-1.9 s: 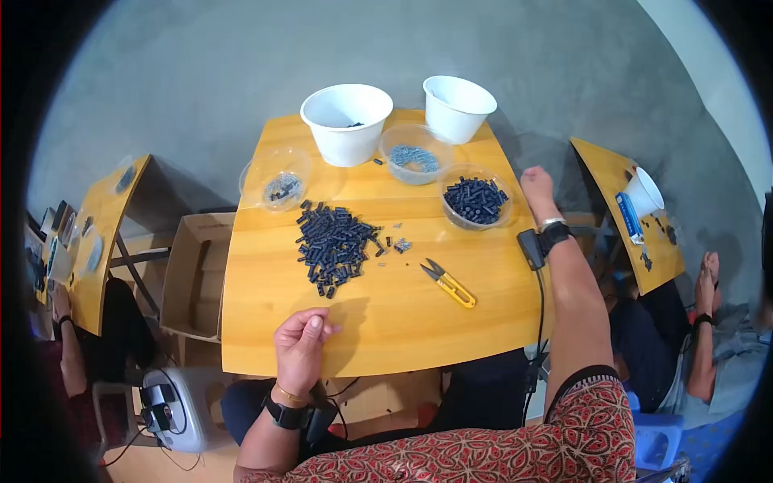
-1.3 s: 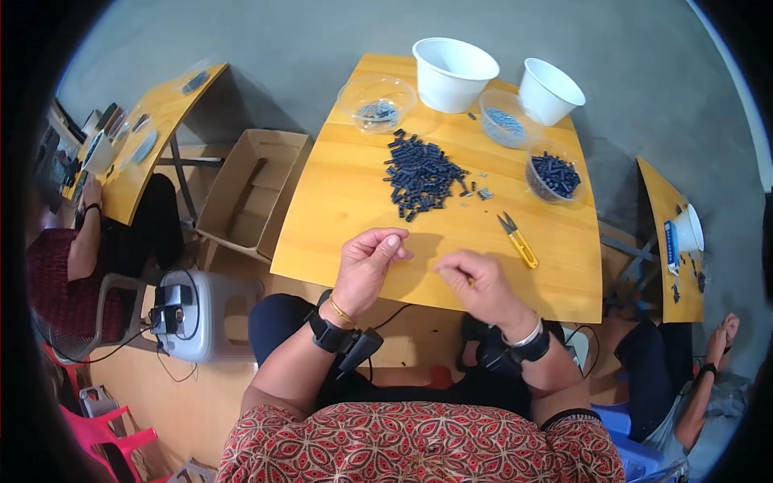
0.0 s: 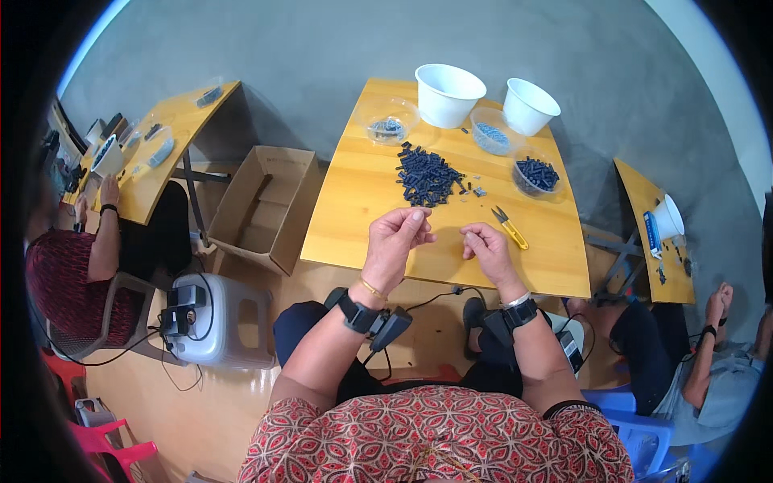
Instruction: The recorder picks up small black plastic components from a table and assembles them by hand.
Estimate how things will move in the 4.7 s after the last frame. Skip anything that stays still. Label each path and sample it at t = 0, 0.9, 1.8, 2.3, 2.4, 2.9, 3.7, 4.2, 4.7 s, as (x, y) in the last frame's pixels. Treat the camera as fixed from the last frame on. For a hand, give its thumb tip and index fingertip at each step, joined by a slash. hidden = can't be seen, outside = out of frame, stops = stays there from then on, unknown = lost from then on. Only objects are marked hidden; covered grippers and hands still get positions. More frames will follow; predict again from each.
black plastic sleeve: hidden hidden hidden hidden (429, 240) (413, 225) (418, 229) (417, 229) (422, 235)
small grey insert: hidden hidden hidden hidden hidden hidden (441, 225) (425, 231) (431, 230)
left hand: (414, 218)/(423, 217) (433, 250)/(437, 249) (424, 241)/(428, 238) (421, 246)/(426, 244) (421, 245)/(424, 242) (404, 228)/(414, 224) (407, 233)/(416, 227) (416, 237)/(421, 229) (421, 243)/(426, 234)
right hand: (467, 238)/(461, 238) (443, 211)/(440, 207) (434, 244)/(431, 237) (432, 247)/(430, 241) (451, 228)/(450, 223) (464, 204)/(463, 201) (443, 227)/(439, 222) (427, 234)/(424, 231) (436, 231)/(435, 227)

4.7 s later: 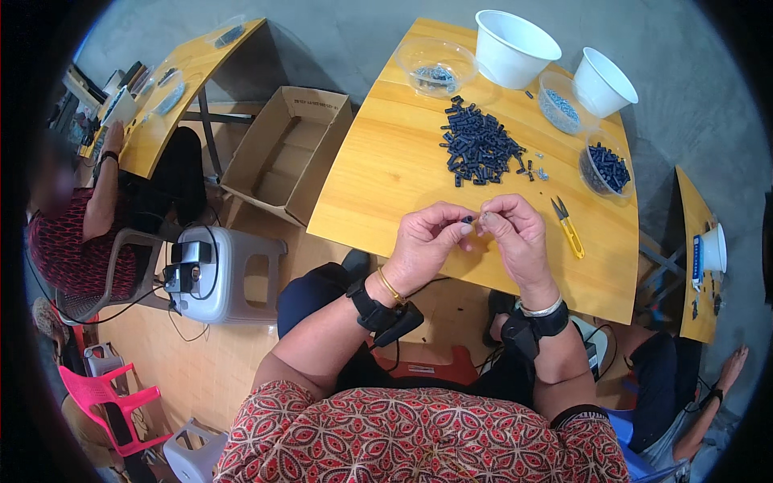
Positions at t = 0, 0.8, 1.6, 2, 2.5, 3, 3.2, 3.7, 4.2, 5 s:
thin black plastic pin: (530, 176) (530, 176) (530, 176) (530, 176) (528, 175) (497, 221) (492, 221) (485, 223) (481, 228) (479, 226)
right hand: (486, 219)/(486, 214) (478, 229)/(482, 228) (459, 256)/(461, 211) (497, 219)/(495, 204) (531, 182)/(536, 180) (499, 227)/(504, 221) (494, 228)/(496, 223) (489, 227)/(490, 225) (483, 233)/(487, 233) (480, 227)/(478, 222)

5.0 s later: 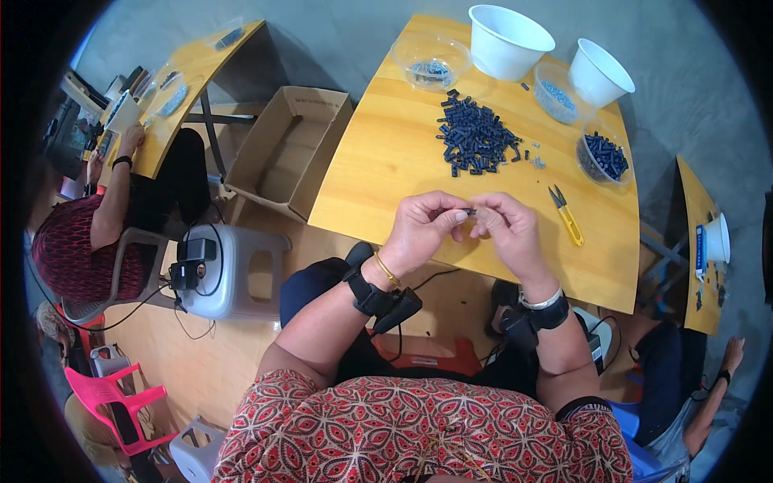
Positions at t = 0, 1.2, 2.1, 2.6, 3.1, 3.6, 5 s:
black plastic sleeve: (469, 211) (485, 232) (470, 211) (462, 199) (474, 203) (476, 204) (486, 210)
thin black plastic pin: (473, 211) hidden hidden hidden (481, 203) (483, 202) (502, 209)
left hand: (462, 216)/(468, 212) (476, 237)/(479, 232) (476, 249)/(475, 254) (466, 208)/(468, 212) (461, 206)/(471, 211) (458, 207)/(468, 212) (459, 214)/(467, 216)
right hand: (477, 215)/(475, 209) (501, 220)/(498, 215) (493, 214)/(489, 209) (497, 203)/(496, 198) (484, 212)/(485, 206) (490, 209)/(487, 204) (492, 214)/(492, 207)

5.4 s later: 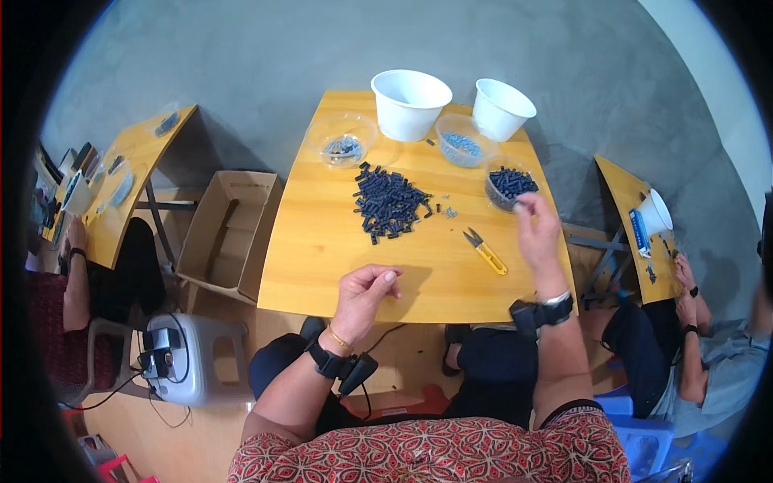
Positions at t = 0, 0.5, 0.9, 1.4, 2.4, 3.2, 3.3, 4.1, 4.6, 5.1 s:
left hand: (389, 275)/(398, 274) (399, 283)/(405, 282) (402, 288)/(409, 290) (403, 291)/(410, 292) (391, 277)/(400, 265) stops
right hand: (519, 208)/(519, 201) (461, 210)/(460, 208) (429, 211)/(429, 209) (398, 239)/(398, 237) (412, 269)/(411, 264) (444, 229)/(443, 226) (440, 224)/(440, 220) (431, 224)/(432, 223) (424, 251)/(423, 247) (419, 257)/(416, 250)

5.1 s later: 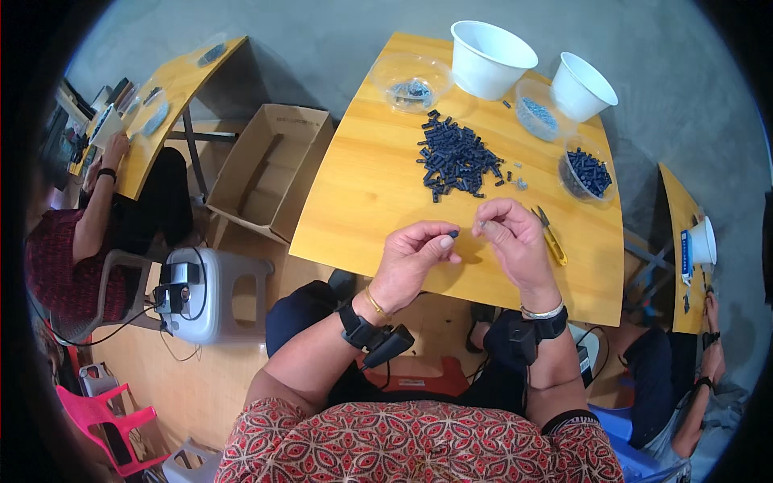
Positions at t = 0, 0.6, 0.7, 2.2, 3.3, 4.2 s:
right hand: (483, 227)/(481, 218) (478, 229)/(477, 226) (478, 229)/(477, 225) (473, 245)/(467, 243) (454, 269)/(455, 218) (515, 190)/(515, 186)

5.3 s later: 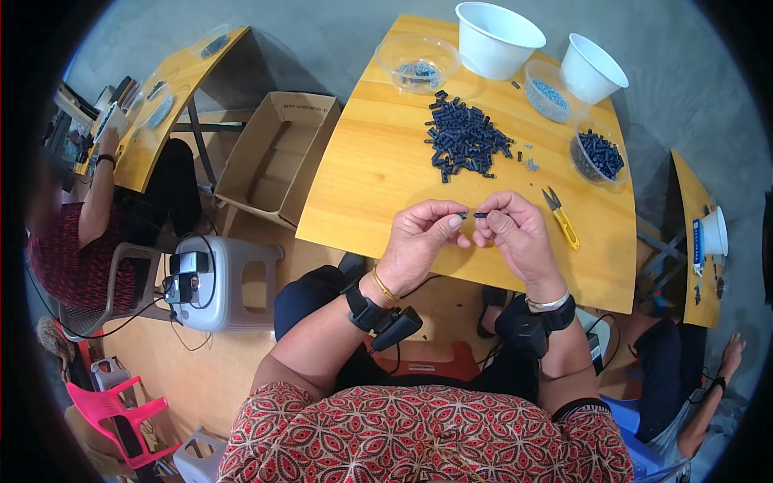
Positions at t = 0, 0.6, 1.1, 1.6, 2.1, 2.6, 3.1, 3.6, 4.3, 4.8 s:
black plastic sleeve: (463, 215) (466, 220) (467, 227) (462, 223) (468, 228) (470, 230) (472, 225) (471, 226) hidden hidden
thin black plastic pin: (481, 215) (475, 220) (472, 227) (466, 224) (473, 229) (474, 231) (478, 227) hidden hidden hidden
left hand: (454, 223)/(461, 212) (457, 227)/(466, 217) (460, 230)/(469, 226) (458, 228)/(466, 221) (458, 230)/(469, 226) (462, 233)/(471, 232) (463, 230)/(469, 223) (473, 236)/(474, 230) (470, 254)/(469, 254) (460, 253)/(464, 253)
right hand: (487, 215)/(482, 214) (479, 223)/(479, 221) (476, 233)/(476, 234) (475, 226)/(469, 225) (475, 233)/(479, 229) (473, 232)/(479, 231) (484, 229)/(483, 225) (480, 239)/(483, 234) (481, 211)/(474, 204) (475, 219)/(469, 220)

